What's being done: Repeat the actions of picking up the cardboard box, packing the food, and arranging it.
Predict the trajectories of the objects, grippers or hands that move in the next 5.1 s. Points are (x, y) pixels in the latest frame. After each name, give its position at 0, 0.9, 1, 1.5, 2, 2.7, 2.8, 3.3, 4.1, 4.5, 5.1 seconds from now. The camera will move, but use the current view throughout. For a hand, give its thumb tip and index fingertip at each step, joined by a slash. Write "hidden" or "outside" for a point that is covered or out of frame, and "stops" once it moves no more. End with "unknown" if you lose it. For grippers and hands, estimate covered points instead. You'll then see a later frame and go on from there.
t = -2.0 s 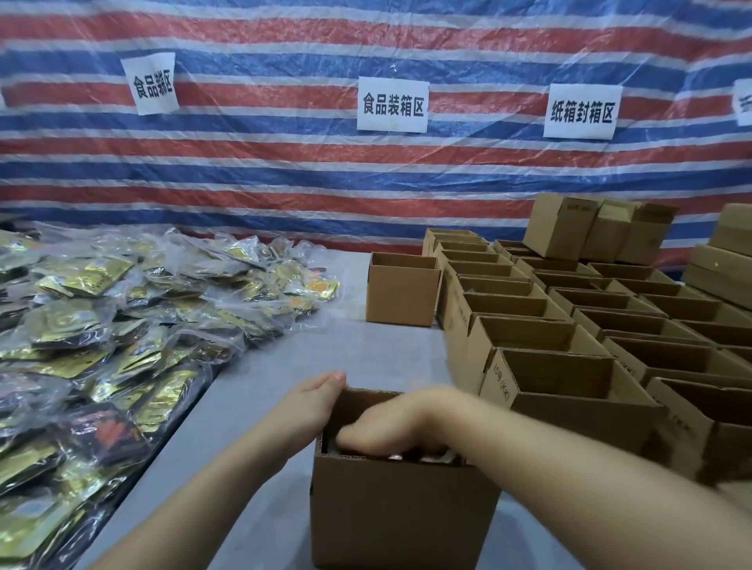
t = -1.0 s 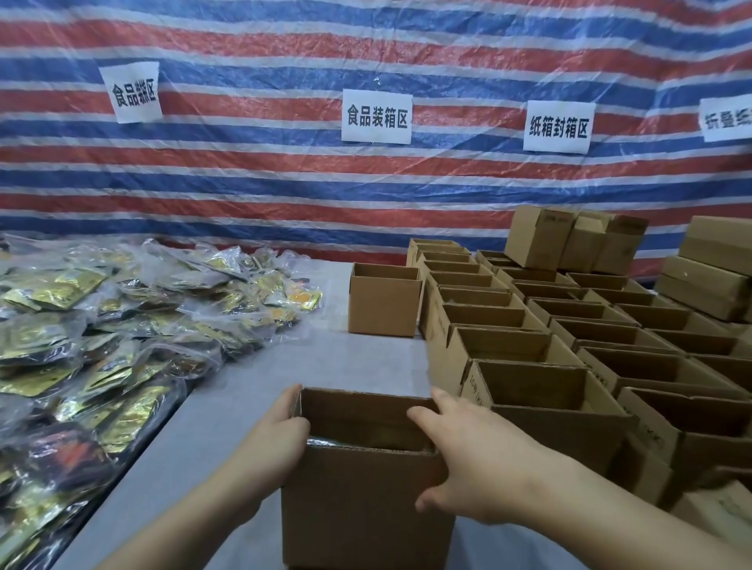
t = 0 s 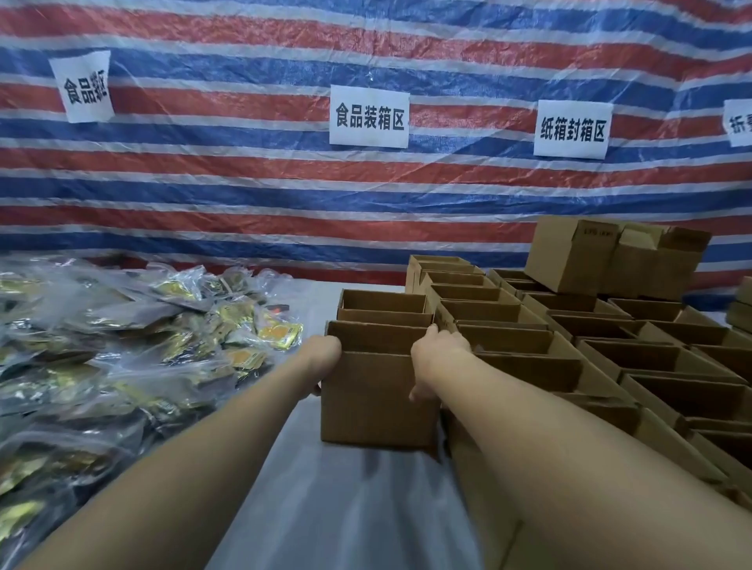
open brown cardboard box: (380, 385) (388, 363) (378, 365) stops
open brown cardboard box: (570, 255) (570, 255) (570, 255) (573, 252) (565, 259) (526, 223) (512, 233) outside outside outside outside
left hand: (329, 345)/(343, 356) (367, 289)/(358, 290) (407, 293)/(398, 289) (540, 251)/(520, 230) (501, 281)/(487, 257) (461, 58)/(427, 103) (417, 27)/(394, 96) (77, 503)/(149, 496) outside outside outside
right hand: (409, 389)/(419, 341) (452, 330)/(461, 328) (487, 328)/(491, 319) (566, 220)/(595, 203) (558, 243)/(565, 232) (596, 176)/(606, 144) (625, 179)/(653, 128) outside outside/(294, 564) outside/(302, 553) outside

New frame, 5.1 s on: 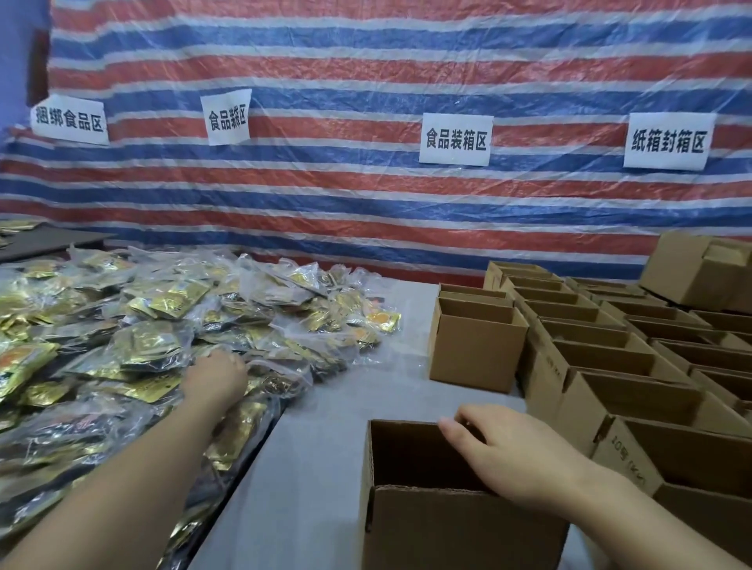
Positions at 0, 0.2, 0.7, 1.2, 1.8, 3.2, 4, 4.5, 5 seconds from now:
open brown cardboard box: (462, 505) (459, 495) (463, 506) (480, 534) (507, 559) outside outside (505, 569) (505, 561)
clear bag of gold food packets: (207, 398) (210, 395) (218, 390) (234, 394) (254, 337) (630, 404) (505, 517) (470, 547) hidden
left hand: (235, 356)/(217, 362) (249, 367)/(220, 374) (225, 399)/(212, 368) (243, 422)/(204, 403) (268, 366)/(256, 378) (530, 369)/(501, 326) (424, 457)/(451, 479) (424, 440)/(428, 472) (427, 438)/(430, 470)
right hand: (433, 417)/(454, 444) (430, 429)/(448, 446) (432, 440)/(448, 446) (438, 459)/(471, 472) (458, 472)/(491, 487) (565, 344)/(532, 334) (489, 533)/(490, 529) outside/(432, 541) unknown

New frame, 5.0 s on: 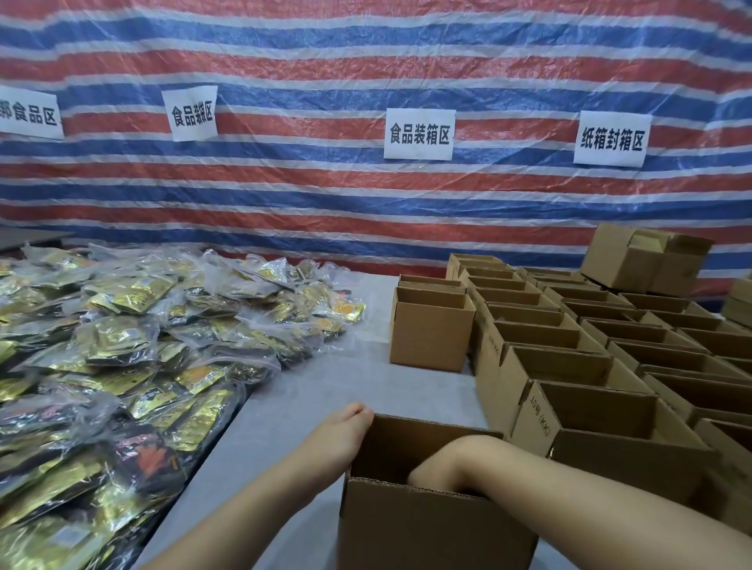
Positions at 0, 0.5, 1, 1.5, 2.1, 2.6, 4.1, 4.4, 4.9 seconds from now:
open brown cardboard box: (437, 502) (437, 508) (435, 499) (434, 464) stops
clear bag of gold food packets: (244, 368) (244, 368) (244, 368) (277, 354) (273, 353) (253, 356) (307, 393) (341, 306) (495, 264)
left hand: (370, 403)/(371, 428) (370, 404)/(372, 426) (369, 403)/(376, 427) (292, 338)/(284, 343) (279, 361)/(251, 347) (265, 338)/(248, 350) (297, 393)/(297, 380) (344, 331)/(337, 324) (489, 308)/(463, 214)

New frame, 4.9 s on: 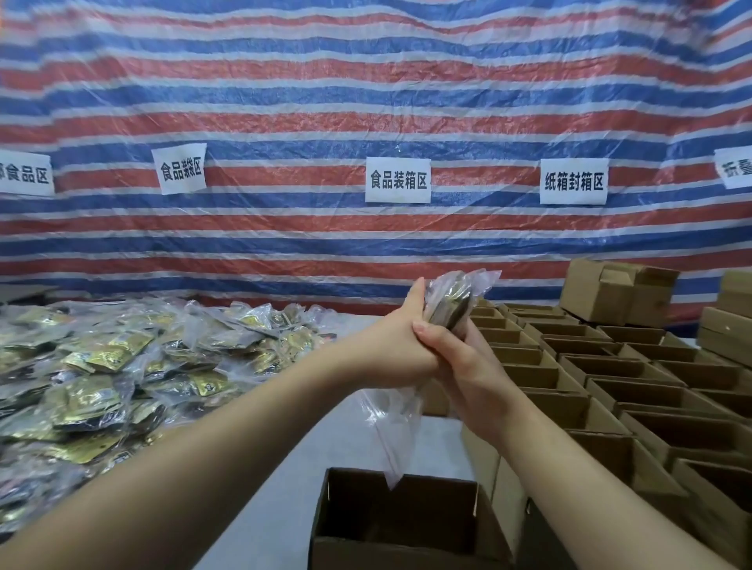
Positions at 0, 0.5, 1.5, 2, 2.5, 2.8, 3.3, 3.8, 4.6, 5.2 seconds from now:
open brown cardboard box: (407, 529) (407, 529) outside outside outside outside (423, 563) (391, 523) (413, 410) (411, 390)
clear bag of gold food packets: (441, 323) (506, 379) (406, 532) (389, 557) (424, 561) (448, 563) hidden hidden hidden hidden
left hand: (448, 360)/(421, 269) (361, 419)/(361, 411) (348, 473)/(352, 499) (351, 467)/(355, 492) (351, 467)/(355, 493) (352, 468)/(359, 492) (352, 465)/(361, 491) (346, 438)/(347, 461) (370, 366)/(377, 372) (373, 350)/(379, 355)
right hand: (406, 333)/(414, 295) (487, 349)/(483, 331) (406, 560)/(411, 542) outside outside (361, 550)/(383, 568) (385, 495)/(421, 533) (422, 527)/(425, 428) (431, 411)/(437, 355) (428, 389)/(434, 340)

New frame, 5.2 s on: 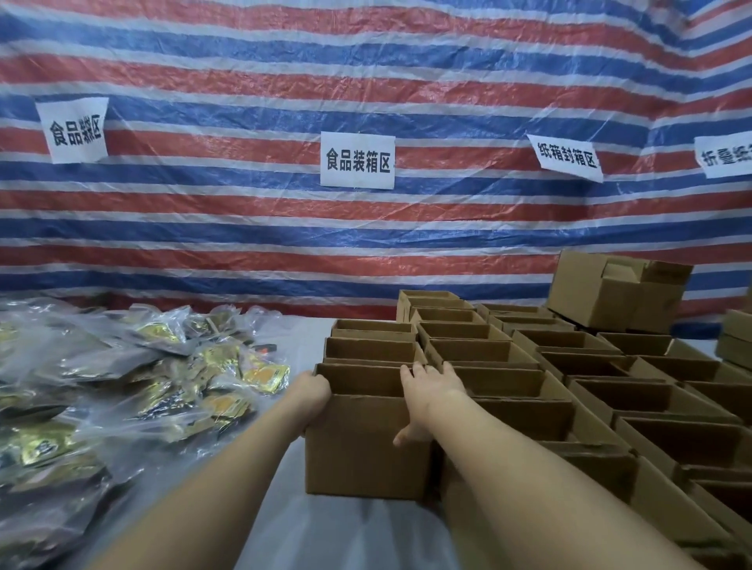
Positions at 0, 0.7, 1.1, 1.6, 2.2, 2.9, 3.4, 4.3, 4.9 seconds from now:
open brown cardboard box: (593, 290) (593, 290) (599, 288) (584, 296) (580, 275) (486, 330) outside outside outside
left hand: (314, 379)/(323, 384) (458, 379)/(457, 383) (540, 311)/(514, 286) (550, 304)/(536, 292) (539, 287)/(527, 287) (274, 39)/(301, 176) outside outside outside
right hand: (393, 435)/(402, 361) (526, 378)/(525, 358) (597, 296)/(614, 279) (575, 273)/(598, 263) (586, 245)/(593, 249) unknown

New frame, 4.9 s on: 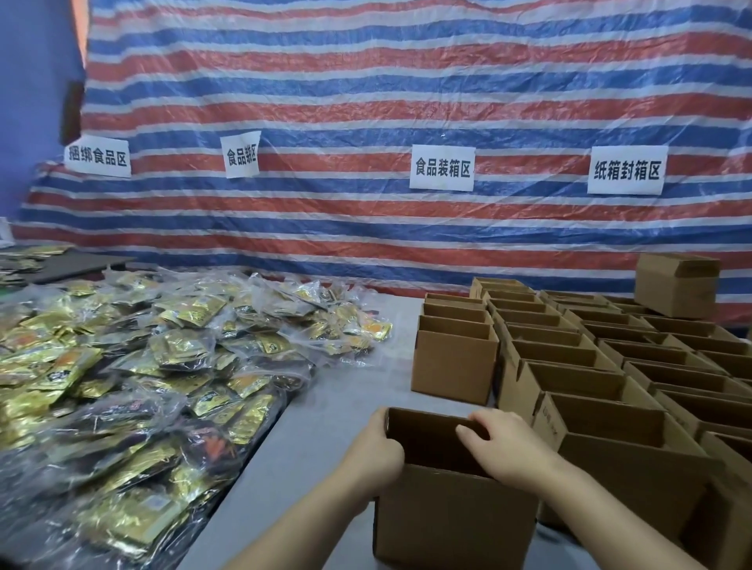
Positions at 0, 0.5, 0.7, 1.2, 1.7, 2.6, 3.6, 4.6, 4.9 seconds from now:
open brown cardboard box: (456, 494) (453, 490) (453, 484) (447, 487) (449, 484) (458, 464) (459, 461) (463, 471) (465, 473)
clear bag of gold food packets: (250, 417) (250, 417) (250, 417) (266, 416) (323, 438) (321, 413) (516, 321) (451, 417) (434, 448)
left hand: (380, 449)/(395, 408) (347, 357)/(340, 365) (281, 372)/(264, 372) (270, 430)/(265, 404) (335, 453)/(329, 436) (341, 421)/(326, 411) (492, 261)/(472, 290) (399, 398)/(407, 420) (406, 399)/(410, 423)
right hand: (452, 423)/(455, 427) (453, 435)/(458, 425) (453, 433)/(459, 422) (450, 435)/(459, 427) (454, 432)/(464, 428) (455, 398)/(460, 418) (502, 314)/(478, 300) (467, 445)/(447, 429) (450, 475)/(438, 475)

